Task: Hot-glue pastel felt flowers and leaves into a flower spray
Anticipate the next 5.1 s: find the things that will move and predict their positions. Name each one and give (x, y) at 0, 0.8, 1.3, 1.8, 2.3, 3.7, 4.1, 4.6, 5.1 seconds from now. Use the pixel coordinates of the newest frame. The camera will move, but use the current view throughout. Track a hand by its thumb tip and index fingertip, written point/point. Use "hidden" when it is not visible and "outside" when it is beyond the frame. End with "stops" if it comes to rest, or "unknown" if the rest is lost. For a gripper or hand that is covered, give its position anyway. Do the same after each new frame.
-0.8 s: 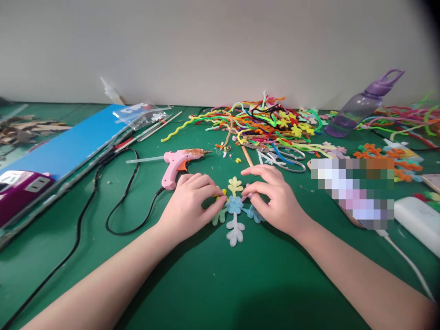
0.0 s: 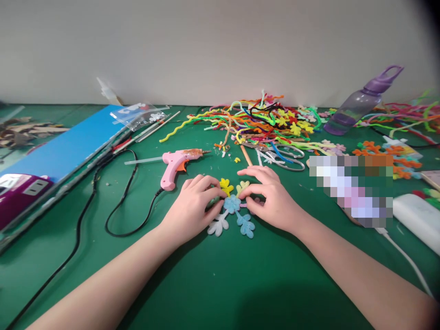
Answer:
left hand: (222, 200)/(226, 199) (222, 198)/(226, 198) (224, 199)/(226, 202) (219, 201)/(227, 198) (224, 199)/(229, 195) (223, 202)/(225, 206) (224, 201)/(228, 204) (223, 199)/(226, 201) (230, 206)/(229, 178)
right hand: (250, 198)/(242, 203) (251, 196)/(245, 201) (250, 195)/(243, 199) (252, 196)/(244, 198) (246, 201)/(237, 197) (242, 197)/(243, 203) (241, 197)/(241, 203) (243, 202)/(242, 201) (240, 202)/(235, 185)

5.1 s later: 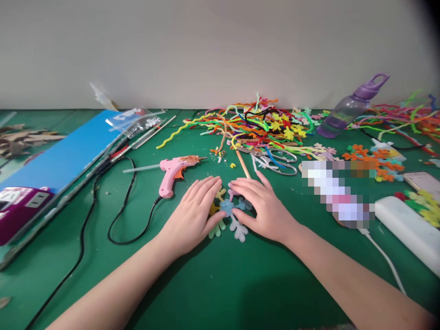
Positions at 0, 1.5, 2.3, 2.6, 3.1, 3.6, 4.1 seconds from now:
pastel six-branch flower ornament: (228, 208) (233, 196) (233, 214) (233, 217) (233, 210) (233, 215) (234, 215)
left hand: (226, 213)/(224, 186) (196, 193)/(208, 183) (223, 210)/(227, 212) (222, 213)/(222, 198) (221, 213)/(222, 211) (223, 216)/(227, 217) (222, 215)/(226, 214)
right hand: (235, 209)/(230, 192) (243, 203)/(235, 194) (234, 221)/(231, 214) (235, 222)/(233, 205) (237, 209)/(234, 208) (233, 216)/(232, 214) (231, 220)/(231, 217)

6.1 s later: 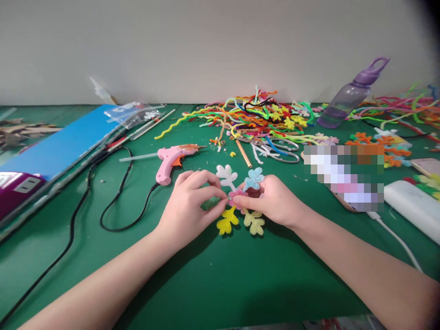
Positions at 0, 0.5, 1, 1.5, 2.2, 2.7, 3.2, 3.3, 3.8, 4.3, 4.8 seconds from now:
pastel six-branch flower ornament: (236, 199) (233, 187) (234, 186) (233, 191) (228, 189) (228, 197) (223, 202) (224, 203) (224, 204) (235, 189) (227, 190)
left hand: (224, 197)/(226, 201) (219, 188)/(218, 176) (225, 189)/(221, 191) (225, 186)/(218, 192) (226, 189)/(223, 191) (197, 185)/(217, 173) (232, 209)/(223, 173) (231, 211)/(222, 177) (220, 189)/(218, 167) (205, 170)/(215, 167) (225, 191)/(216, 179)
right hand: (232, 199)/(235, 201) (234, 191)/(234, 191) (236, 186)/(232, 186) (234, 193)/(232, 195) (236, 189)/(237, 183) (256, 185)/(241, 188) (230, 215)/(223, 182) (230, 218)/(223, 184) (230, 211)/(221, 192) (239, 197)/(243, 186) (242, 184)/(247, 175)

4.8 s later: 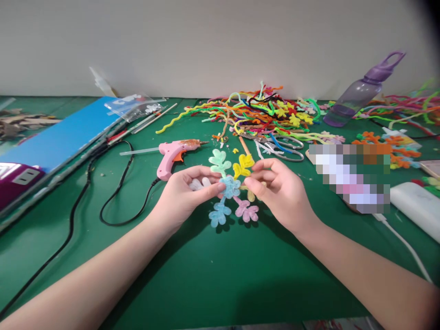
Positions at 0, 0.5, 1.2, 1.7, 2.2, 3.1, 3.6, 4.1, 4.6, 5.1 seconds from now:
pastel six-branch flower ornament: (230, 187) (238, 175) (239, 183) (236, 181) (239, 185) (241, 181) (239, 186) (238, 188) (241, 182) (233, 184)
left hand: (229, 188)/(219, 175) (218, 172)/(224, 171) (227, 182)/(228, 198) (224, 179)/(223, 195) (227, 184)/(227, 193) (226, 181)/(223, 188) (225, 192)/(224, 187) (223, 193)/(226, 192) (230, 192)/(218, 179) (234, 192)/(224, 187)
right hand: (246, 181)/(252, 173) (245, 179)/(245, 178) (241, 188)/(244, 193) (244, 178)/(243, 186) (240, 187)/(243, 185) (245, 178)/(243, 181) (242, 186)/(242, 186) stops

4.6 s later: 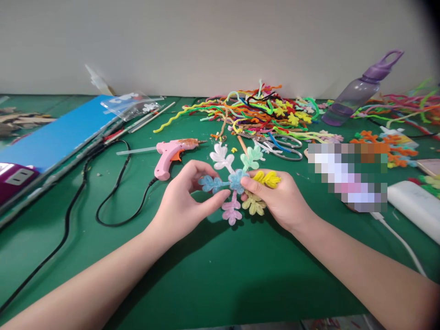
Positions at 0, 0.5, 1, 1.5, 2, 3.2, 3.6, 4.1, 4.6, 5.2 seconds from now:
pastel six-branch flower ornament: (239, 182) (231, 184) (228, 193) (230, 200) (228, 197) (236, 175) (231, 180) (234, 184) (230, 188) (236, 187)
left hand: (227, 191)/(216, 178) (232, 191)/(222, 186) (233, 198)/(225, 188) (230, 206)/(224, 196) (229, 198)/(221, 194) (226, 185)/(225, 180) (223, 183)/(220, 183) (228, 189)/(224, 188) (231, 193)/(220, 199) (230, 188)/(228, 186)
right hand: (242, 183)/(242, 182) (242, 180)/(240, 184) (235, 194)/(237, 192) (237, 190)/(240, 194) (237, 191)/(239, 191) (254, 165)/(253, 171) (246, 174)/(246, 178) (248, 173)/(250, 184) (243, 177)/(246, 187) (239, 193)/(237, 184)

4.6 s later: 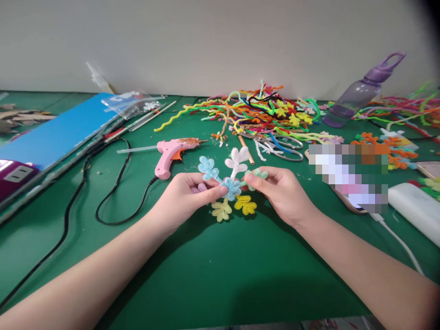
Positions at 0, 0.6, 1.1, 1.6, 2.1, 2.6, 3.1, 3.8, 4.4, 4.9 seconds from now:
pastel six-branch flower ornament: (231, 188) (236, 187) (236, 191) (236, 192) (236, 193) (236, 196) (236, 195) (237, 188) (236, 191) (235, 194)
left hand: (231, 193)/(221, 199) (231, 188)/(228, 186) (228, 196)/(226, 196) (229, 200)/(226, 197) (231, 202)/(230, 196) (233, 200)/(227, 202) (234, 199)/(226, 202) (229, 196)/(227, 194) (231, 199)/(224, 204) (230, 202)/(225, 205)
right hand: (244, 177)/(247, 187) (240, 193)/(238, 184) (239, 197)/(238, 191) (237, 197)/(237, 195) (236, 198)/(235, 199) (234, 198)/(236, 203) (233, 199)/(235, 201) (236, 191)/(234, 188) (233, 193)/(235, 194) (234, 193)/(235, 198)

